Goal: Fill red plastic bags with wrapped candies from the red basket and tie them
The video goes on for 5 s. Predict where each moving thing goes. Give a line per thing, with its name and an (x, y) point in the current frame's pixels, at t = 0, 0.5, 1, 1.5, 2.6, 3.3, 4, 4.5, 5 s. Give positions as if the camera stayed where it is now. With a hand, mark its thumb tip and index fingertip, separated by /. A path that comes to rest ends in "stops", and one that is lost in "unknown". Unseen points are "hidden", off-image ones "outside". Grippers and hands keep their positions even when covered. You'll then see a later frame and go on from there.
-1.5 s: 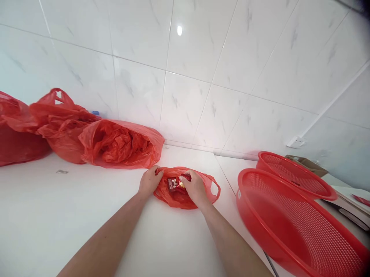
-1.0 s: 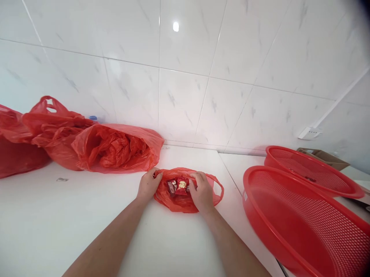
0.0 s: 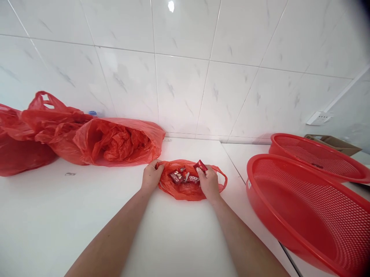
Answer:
dark red and white wrapped candy: (176, 177) (176, 177) (176, 177) (176, 177) (189, 176) (185, 182) (183, 176) (178, 185) (182, 179)
right hand: (199, 168)/(198, 169) (202, 169)/(199, 163) (195, 174)/(198, 175) (201, 170)/(196, 170) (194, 172)/(188, 172) (187, 177)/(187, 174) (183, 178)/(184, 168) (180, 188)/(179, 185) (194, 170)/(192, 164)

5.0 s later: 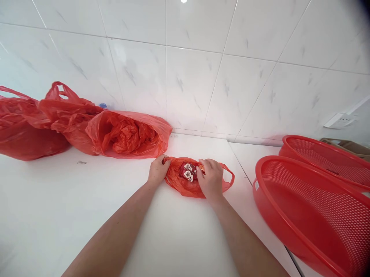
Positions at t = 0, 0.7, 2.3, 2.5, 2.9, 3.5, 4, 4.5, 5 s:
small red plastic bag: (190, 178) (193, 178) (192, 167) (194, 167) (196, 169) (199, 174) (191, 175) (193, 182) (195, 183)
left hand: (169, 162)/(171, 163) (168, 160)/(170, 162) (162, 149)/(157, 144) (169, 139)/(164, 134) (183, 154)/(170, 130) (192, 160)/(190, 157) (176, 156)/(174, 158) (182, 159)/(183, 164) (189, 169)/(190, 163)
right hand: (200, 167)/(199, 161) (222, 161)/(221, 166) (228, 159)/(223, 161) (230, 157)/(226, 162) (230, 159)/(228, 161) (230, 159)/(218, 155) (214, 165)/(210, 156) (220, 157)/(211, 161) (220, 159)/(215, 161)

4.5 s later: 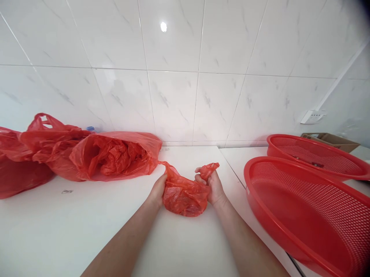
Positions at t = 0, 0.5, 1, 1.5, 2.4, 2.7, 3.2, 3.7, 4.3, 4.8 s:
small red plastic bag: (185, 196) (187, 197) (184, 196) (185, 205) (186, 209) (184, 206) (184, 207) (186, 207) (186, 207) (185, 202)
left hand: (172, 173)/(173, 178) (178, 183)/(180, 177) (169, 173)/(171, 177) (176, 174)/(176, 178) (187, 180)/(190, 179) (179, 174)/(185, 183) (178, 174)/(183, 172) (187, 183)/(193, 180) (185, 182)/(192, 180) (177, 176)/(182, 174)
right hand: (208, 167)/(200, 172) (209, 168)/(205, 171) (204, 171)/(208, 181) (195, 174)/(193, 177) (186, 179)/(186, 181) (198, 171)/(186, 177) (184, 188)/(183, 180) (189, 183)/(189, 185) (190, 186)/(189, 180) (202, 173)/(199, 171)

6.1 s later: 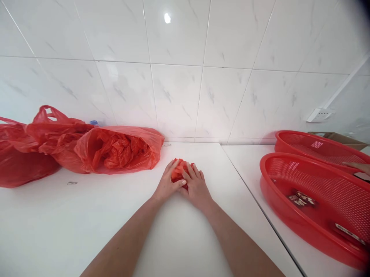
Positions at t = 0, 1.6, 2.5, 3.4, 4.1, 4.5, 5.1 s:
small red plastic bag: (180, 172) (36, 207) stops
small red plastic bag: hidden hidden hidden (163, 182) (196, 172) (197, 167) (188, 166)
large red bag stuffed with bags: (120, 150) (120, 150) (124, 150) (133, 160) (124, 148) stops
left hand: (185, 180)/(179, 161) (20, 181)/outside (139, 150)/(139, 146) (155, 187)/(163, 183) (140, 154)/(139, 150) (159, 174)/(161, 167) (187, 190)/(192, 189)
right hand: (179, 187)/(181, 168) (193, 174)/(191, 175) (193, 177)/(190, 176) (170, 189)/(177, 169) (213, 171)/(211, 168) (222, 164)/(223, 163) (196, 179)/(193, 176)

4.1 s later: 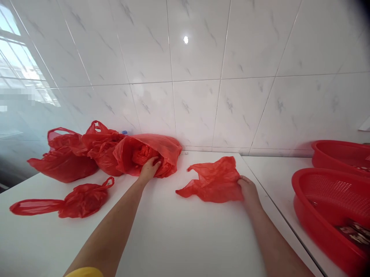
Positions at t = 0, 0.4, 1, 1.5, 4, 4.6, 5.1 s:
small red plastic bag: (215, 183) (216, 178) (206, 176) (206, 184) (209, 192) (209, 189) (212, 197)
left hand: (161, 161)/(160, 158) (178, 181)/(180, 175) (205, 201)/(211, 200) (190, 187)/(195, 180) (206, 194)/(217, 195) (193, 193)/(209, 180) unknown
right hand: (234, 184)/(231, 180) (244, 176)/(245, 175) (215, 191)/(212, 187) (221, 189)/(217, 188) (217, 190)/(223, 195) (217, 183)/(217, 185) (221, 181)/(221, 188)

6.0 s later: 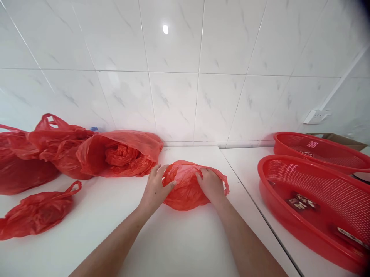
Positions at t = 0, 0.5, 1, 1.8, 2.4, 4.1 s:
small red plastic bag: (188, 186) (185, 188) (190, 193) (194, 195) (198, 191) (198, 193)
left hand: (173, 181)/(169, 166) (168, 177)/(164, 171) (171, 186)/(178, 176) (177, 193)/(177, 177) (176, 189)/(175, 176) (177, 190)/(177, 179)
right hand: (199, 173)/(200, 176) (192, 177)/(191, 179) (204, 172)/(207, 169) (208, 174)/(202, 175) (270, 170)/(268, 167) unknown

